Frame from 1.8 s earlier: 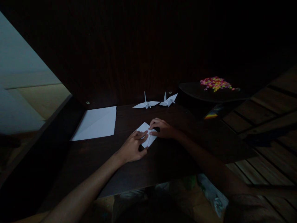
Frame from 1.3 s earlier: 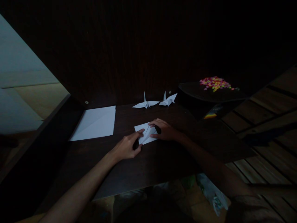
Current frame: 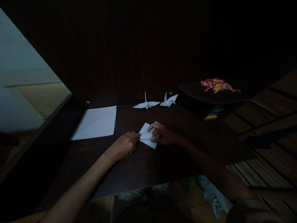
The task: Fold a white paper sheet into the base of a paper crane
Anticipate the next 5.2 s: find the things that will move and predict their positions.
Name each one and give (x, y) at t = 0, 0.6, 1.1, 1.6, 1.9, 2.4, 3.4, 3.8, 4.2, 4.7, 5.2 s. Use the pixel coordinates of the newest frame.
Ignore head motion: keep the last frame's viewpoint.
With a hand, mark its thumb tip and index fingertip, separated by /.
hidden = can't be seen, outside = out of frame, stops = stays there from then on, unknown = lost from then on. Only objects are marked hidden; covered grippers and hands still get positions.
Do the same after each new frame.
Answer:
left hand: (137, 142)/(139, 142) (140, 138)/(141, 137) (139, 138)/(141, 134) (132, 138)/(139, 135) (135, 139)/(139, 137) (134, 140)/(141, 137) (151, 154)/(152, 138) stops
right hand: (151, 141)/(156, 141) (150, 136)/(155, 137) (150, 136)/(154, 136) (150, 135)/(155, 136) (150, 136)/(155, 137) (150, 136)/(154, 136) (151, 135)/(153, 134) (152, 137)/(152, 135) (154, 141)/(151, 135) stops

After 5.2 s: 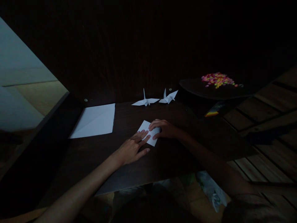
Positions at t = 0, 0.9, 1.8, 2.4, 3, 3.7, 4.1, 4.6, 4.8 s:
left hand: (149, 151)/(152, 137) (151, 153)/(151, 135) (146, 144)/(152, 140) (145, 141)/(146, 130) (144, 140)/(147, 131) (144, 141)/(148, 130) (147, 145)/(149, 129) stops
right hand: (152, 140)/(150, 133) (152, 139)/(150, 134) (152, 127)/(151, 128) (149, 133)/(149, 128) (148, 136)/(149, 133) (147, 140)/(149, 133) stops

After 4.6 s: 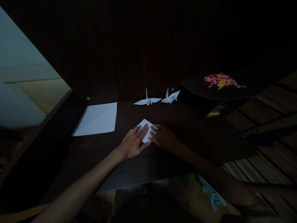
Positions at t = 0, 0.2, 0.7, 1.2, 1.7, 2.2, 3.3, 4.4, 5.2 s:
left hand: (149, 144)/(151, 129) (150, 144)/(150, 128) (152, 153)/(149, 128) (153, 158)/(150, 128) (152, 160)/(150, 128) (147, 140)/(145, 124) (147, 138)/(143, 123) (146, 144)/(144, 133) (148, 142)/(146, 129)
right hand: (149, 139)/(149, 135) (150, 140)/(148, 135) (150, 144)/(147, 137) (149, 149)/(147, 140) (150, 152)/(146, 144) (153, 142)/(148, 138) (149, 139)/(144, 122) (150, 145)/(153, 138) (152, 129)/(150, 124)

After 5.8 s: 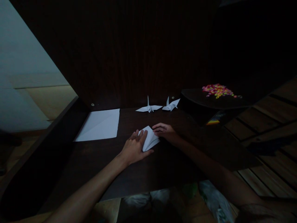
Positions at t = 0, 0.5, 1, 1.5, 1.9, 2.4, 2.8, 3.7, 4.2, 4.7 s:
folded white paper: (148, 138) (148, 139) (145, 135) (152, 143) (145, 145) (147, 147) (147, 148) (141, 147) (141, 146) (142, 144)
left hand: (152, 151)/(147, 132) (146, 147)/(149, 132) (142, 139)/(144, 132) (138, 138)/(138, 125) (141, 140)/(140, 129) (145, 143)/(145, 135) (147, 144)/(146, 139) (138, 138)/(137, 132) (138, 141)/(138, 135) (139, 137)/(136, 128)
right hand: (154, 134)/(153, 129) (155, 130)/(156, 129) (154, 130)/(152, 124) (152, 134)/(152, 134) (152, 139)/(155, 140) (151, 141)/(147, 132) (151, 139)/(147, 137) (151, 149)/(147, 147) (148, 148)/(141, 141) (150, 145)/(143, 140)

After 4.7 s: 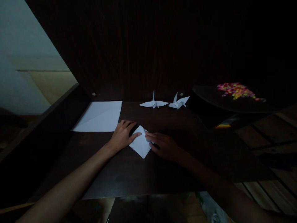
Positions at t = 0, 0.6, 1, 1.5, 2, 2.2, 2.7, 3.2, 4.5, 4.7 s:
folded white paper: (142, 141) (144, 138) (144, 139) (144, 141) (147, 141) (148, 141) (151, 141) stops
left hand: (140, 133)/(138, 123) (140, 134)/(142, 129) (140, 134)/(142, 126) (139, 133)/(141, 127) (141, 135)/(139, 130) (141, 135)/(140, 130) (141, 135)/(138, 134) (141, 134)/(139, 135) (136, 137)/(143, 138) (135, 137)/(142, 137)
right hand: (151, 144)/(144, 137) (152, 143)/(143, 135) (152, 144)/(143, 137) (155, 138)/(146, 130) (152, 137)/(150, 130) (153, 135)/(151, 130) (155, 130)/(154, 132) (154, 135)/(152, 135) (160, 140)/(150, 140) (156, 143)/(151, 141)

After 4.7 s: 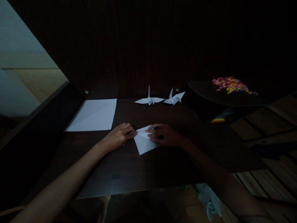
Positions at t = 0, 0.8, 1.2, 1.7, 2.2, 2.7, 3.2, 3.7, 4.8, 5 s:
left hand: (131, 135)/(138, 135) (145, 145)/(146, 133) (145, 145)/(146, 134) (145, 144)/(145, 135) (145, 146)/(142, 137) (145, 146)/(140, 135) (145, 147)/(142, 135) (146, 147)/(147, 136) (146, 148)/(150, 137) (146, 148)/(149, 136)
right hand: (152, 140)/(147, 138) (151, 142)/(146, 137) (151, 142)/(146, 137) (149, 140)/(147, 140) (148, 140)/(147, 140) (149, 140)/(146, 139) (154, 137)/(153, 139) (155, 136)/(150, 134) (157, 136)/(152, 136) (156, 135)/(152, 134)

